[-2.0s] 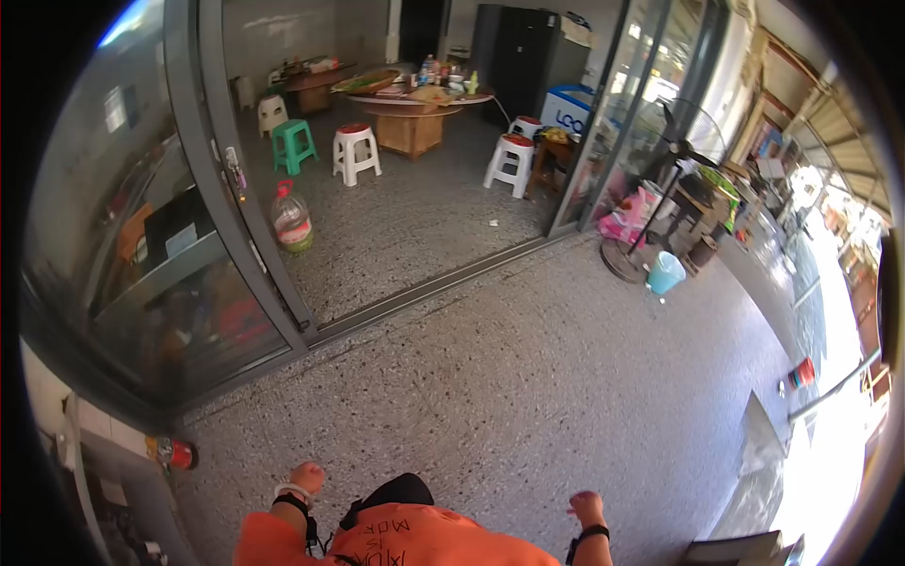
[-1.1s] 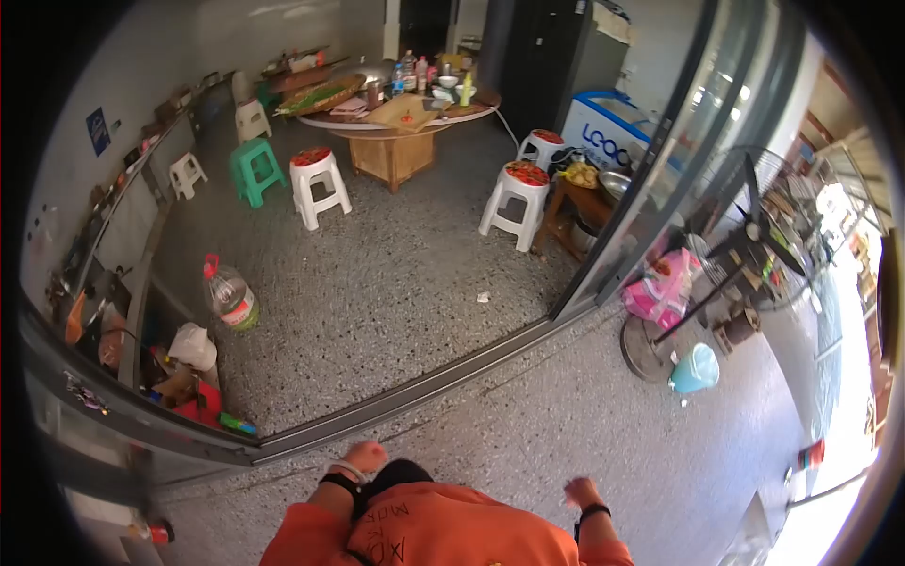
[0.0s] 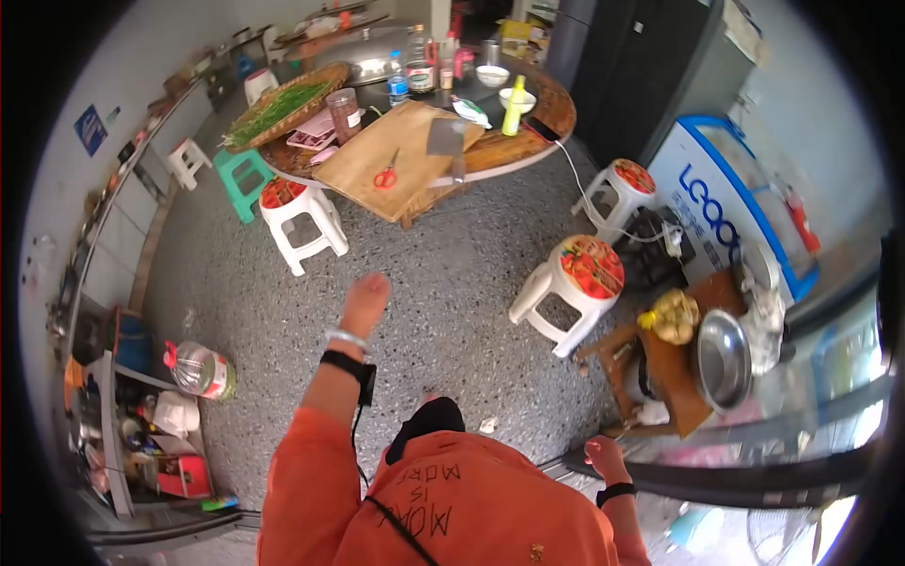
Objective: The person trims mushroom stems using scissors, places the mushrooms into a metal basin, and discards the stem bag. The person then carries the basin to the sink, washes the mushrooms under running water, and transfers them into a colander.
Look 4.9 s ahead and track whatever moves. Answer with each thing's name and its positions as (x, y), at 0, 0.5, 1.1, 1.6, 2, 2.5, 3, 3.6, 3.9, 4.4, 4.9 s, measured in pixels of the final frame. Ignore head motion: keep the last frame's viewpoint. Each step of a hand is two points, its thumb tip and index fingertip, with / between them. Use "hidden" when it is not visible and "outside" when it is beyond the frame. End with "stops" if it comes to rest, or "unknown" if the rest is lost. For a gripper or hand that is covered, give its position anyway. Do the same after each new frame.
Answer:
red-handled scissors: (387, 171) (498, 206) (628, 264) (683, 344) (679, 331) (695, 329) (694, 330) (695, 340) (693, 338) (709, 336) (694, 347)
yellow plastic bag of mushrooms: (673, 317) (673, 317) (673, 317) (684, 315) (676, 324) (679, 314) (681, 321) (688, 319) stops
left hand: (385, 286)/(380, 284) (389, 181)/(379, 186) (644, 262)/(639, 267) (689, 312)/(690, 310) (681, 304)/(682, 304) (682, 315)/(683, 314) (689, 313)/(688, 313) (690, 304)/(688, 304) (692, 313)/(693, 314) (670, 291)/(668, 293) (688, 319)/(694, 314)
right hand: (587, 448)/(585, 450) (587, 382)/(588, 386) (643, 273)/(656, 258) (687, 338)/(689, 336) (700, 318)/(681, 322) (702, 320)/(693, 323) (707, 321)/(697, 325) (714, 329)/(699, 336) (706, 325)/(697, 327) (713, 329)/(706, 334) (706, 332)/(697, 341)

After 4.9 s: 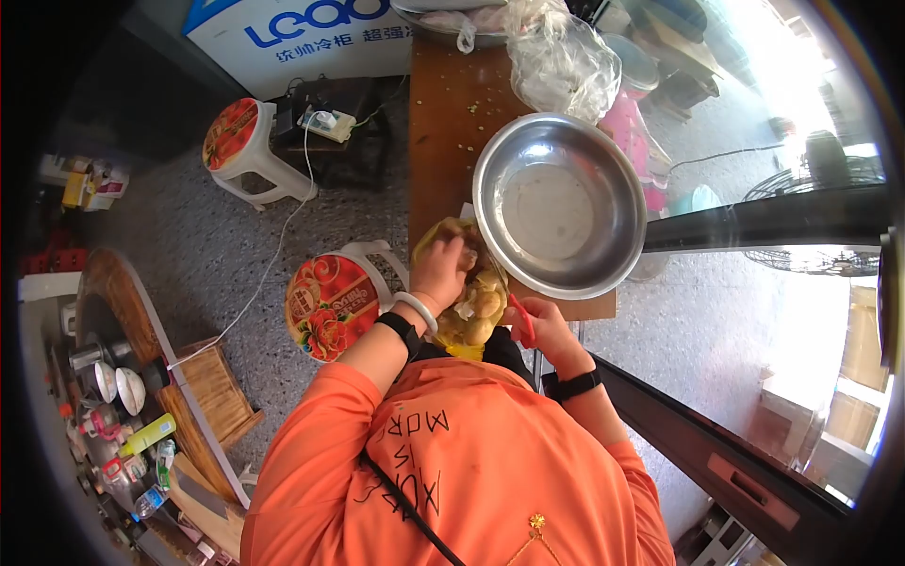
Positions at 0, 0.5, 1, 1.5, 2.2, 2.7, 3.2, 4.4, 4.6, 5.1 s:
red-handled scissors: (515, 304) (492, 324) (485, 334) (481, 334) (487, 335) (485, 326) (504, 328) (478, 327) (479, 325) (502, 326)
brown shiitake mushroom: (465, 258) (453, 279) (443, 296) (449, 298) (452, 302) (453, 301) (530, 234) (594, 207) stops
brown shiitake mushroom: hidden hidden hidden hidden hidden hidden hidden (457, 291) (454, 290) (565, 219)
left hand: (460, 269)/(458, 245) (447, 275)/(448, 259) (443, 291)/(449, 274) (446, 287)/(445, 272) (447, 277)/(457, 281) (449, 278)/(457, 287) (469, 216)/(479, 217) (460, 296)/(455, 291) (458, 289)/(453, 287) (451, 244)/(459, 232)
right hand: (507, 308)/(509, 322) (491, 346)/(500, 333) (483, 354)/(488, 338) (479, 352)/(485, 345) (485, 352)/(487, 347) (478, 344)/(483, 338) (495, 340)/(501, 346) (469, 343)/(480, 335) (475, 342)/(486, 341) (493, 344)/(498, 341)

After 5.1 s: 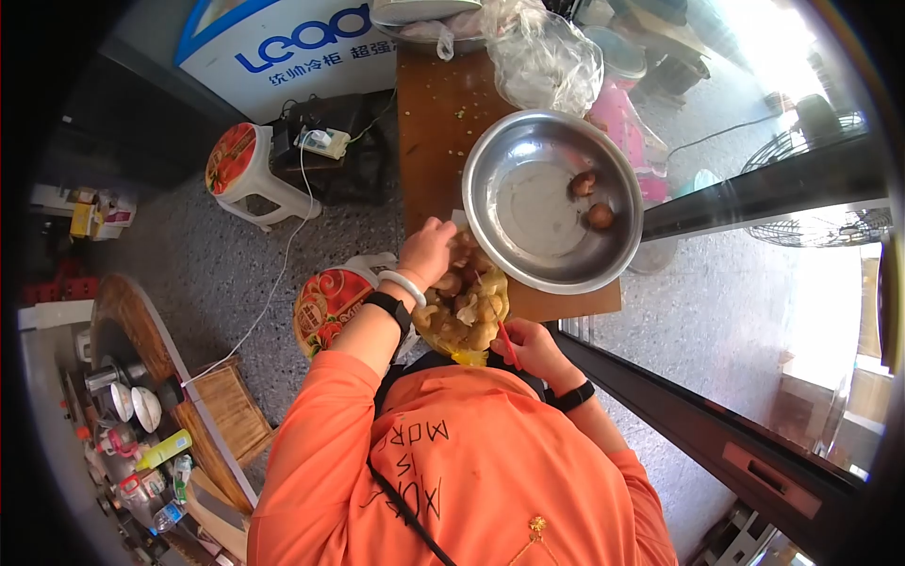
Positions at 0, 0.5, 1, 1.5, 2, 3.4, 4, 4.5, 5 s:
red-handled scissors: (501, 325) (492, 320) (477, 326) (472, 320) (488, 318) (483, 326) (474, 326) (479, 325) (493, 323)
brown shiitake mushroom: hidden (440, 267) (440, 281) (442, 297) (540, 226) (572, 213) stops
brown shiitake mushroom: hidden hidden hidden hidden hidden (443, 283) (439, 298) (444, 297) (553, 220)
left hand: (444, 247)/(452, 236) (424, 275)/(428, 267) (439, 281)/(435, 275) (446, 298)/(445, 292) (466, 248)/(471, 241) (429, 272)/(444, 268) (440, 288)/(451, 288) (437, 288)/(447, 283) (456, 246)/(454, 241)
right hand: (492, 344)/(498, 341) (486, 342)/(492, 330) (476, 341)/(477, 348) (465, 328)/(473, 341) (483, 329)/(490, 342) (476, 346)/(484, 332) (471, 339)/(483, 340) (469, 340)/(485, 341) (483, 336)/(493, 339)

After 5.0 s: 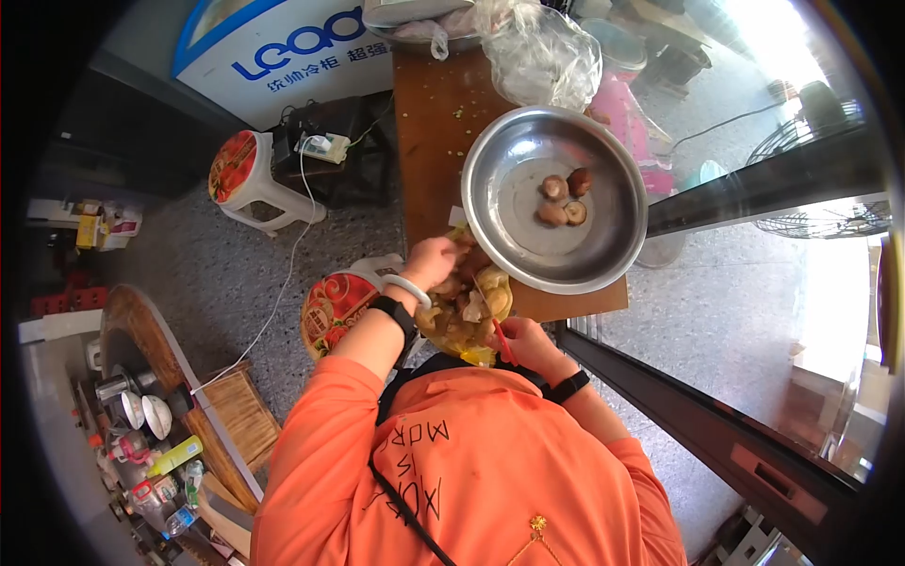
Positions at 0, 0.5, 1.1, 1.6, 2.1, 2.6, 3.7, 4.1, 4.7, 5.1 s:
red-handled scissors: (496, 325) (502, 316) (481, 326) (497, 327) (504, 318) (484, 326) (500, 324) (499, 323) (485, 327) (476, 326)
brown shiitake mushroom: hidden (466, 245) (460, 308) (591, 196) stops
brown shiitake mushroom: hidden hidden hidden hidden (461, 262) (448, 306) (548, 198) stops
left hand: (458, 248)/(456, 243) (464, 252)/(460, 246) (464, 294)/(464, 298) (461, 255)/(464, 245) (461, 270)/(452, 264) (454, 302)/(454, 297) (433, 278)/(432, 273) (441, 263)/(441, 257) (447, 284)/(440, 273) (449, 292)/(444, 282)
right hand: (487, 339)/(497, 341) (493, 333)/(504, 331) (470, 339)/(484, 340) (489, 341)/(498, 345) (500, 341)/(511, 327) (480, 348)/(489, 328) (495, 344)/(511, 342) (493, 343)/(510, 343) (476, 350)/(491, 345) (466, 346)/(482, 343)

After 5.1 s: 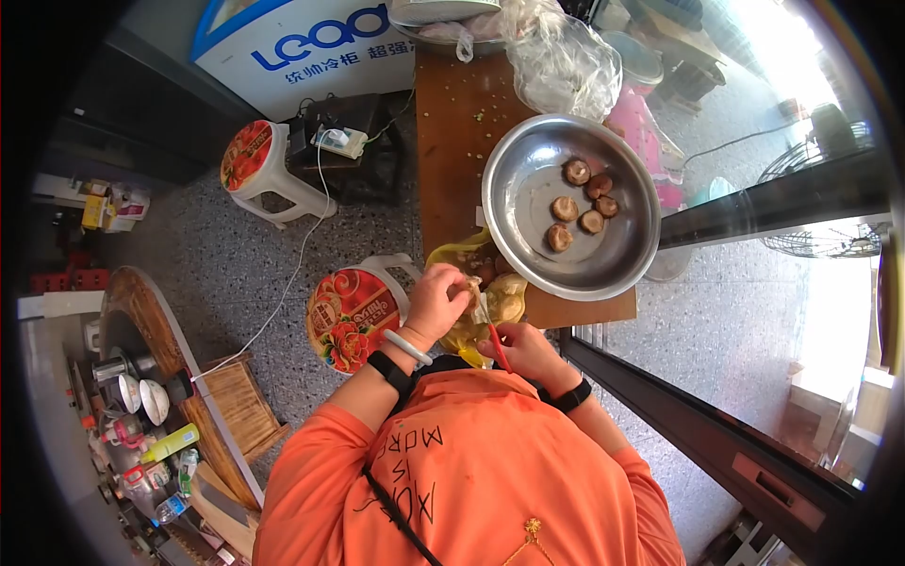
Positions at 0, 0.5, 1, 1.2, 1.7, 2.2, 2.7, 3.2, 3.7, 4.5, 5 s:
red-handled scissors: (491, 327) (492, 326) (512, 329) (516, 329) (522, 322) (496, 321) (492, 327) (522, 329) (521, 320) (498, 329) (499, 332)
brown shiitake mushroom: (462, 293) (464, 298) (498, 207) (543, 159) (555, 239) stops
brown shiitake mushroom: hidden hidden hidden hidden (470, 257) (463, 283) (455, 284) (600, 219) stops
brown shiitake mushroom: hidden hidden hidden hidden hidden hidden hidden hidden (471, 278) (461, 300) (464, 302)
left hand: (466, 292)/(460, 281) (463, 295)/(459, 288) (483, 229)/(479, 236) (482, 265)/(473, 253) (463, 261)/(468, 241) (450, 290)/(457, 264) (446, 286)/(452, 266) (494, 262)/(484, 260) (472, 285)/(472, 260) (461, 304)/(457, 255) (472, 304)/(461, 257)
right hand: (480, 347)/(495, 344) (484, 343)/(499, 344) (503, 341)/(513, 350) (506, 341)/(516, 348) (511, 337)/(520, 344) (485, 340)/(501, 336) (483, 343)/(498, 347) (512, 342)/(520, 350) (514, 339)/(526, 333) (491, 349)/(510, 350) (491, 346)/(509, 351)

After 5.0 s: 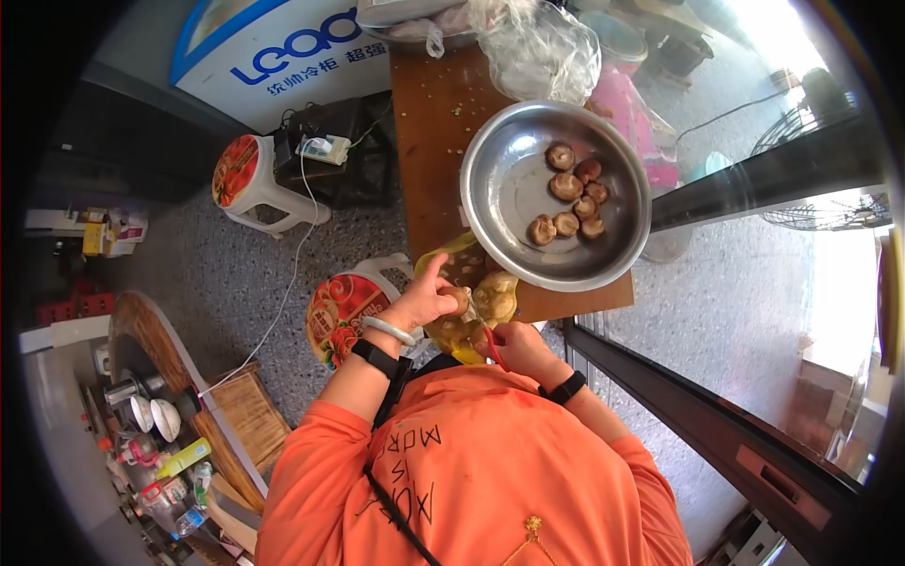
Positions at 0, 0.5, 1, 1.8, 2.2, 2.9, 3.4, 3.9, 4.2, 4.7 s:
red-handled scissors: (486, 330) (502, 328) (545, 339) (526, 330) (514, 330) (482, 320) (479, 328) (486, 330) (488, 335) (481, 331)
yellow plastic bag of mushrooms: (470, 296) (470, 296) (465, 295) (461, 278) stops
brown shiitake mushroom: (454, 300) (449, 283) (553, 206) stops
brown shiitake mushroom: hidden hidden hidden hidden (444, 259) (444, 282) (442, 289) (447, 290) (447, 297) (441, 295)
left hand: (457, 304)/(444, 257) (459, 280)/(453, 251) (491, 308)/(478, 293) (491, 266)/(470, 247) (437, 250)/(445, 247) (430, 257)/(450, 276) (443, 260)/(447, 289) (447, 280)/(459, 279) (448, 293)/(460, 292) (444, 289)/(451, 293)
right hand: (479, 345)/(499, 349) (494, 343)/(508, 353) (539, 353)/(551, 359) (517, 348)/(530, 348) (508, 351)/(522, 348) (487, 338)/(500, 332) (481, 346)/(498, 346) (488, 352)/(494, 341) (486, 356)/(498, 344) (474, 349)/(487, 345)

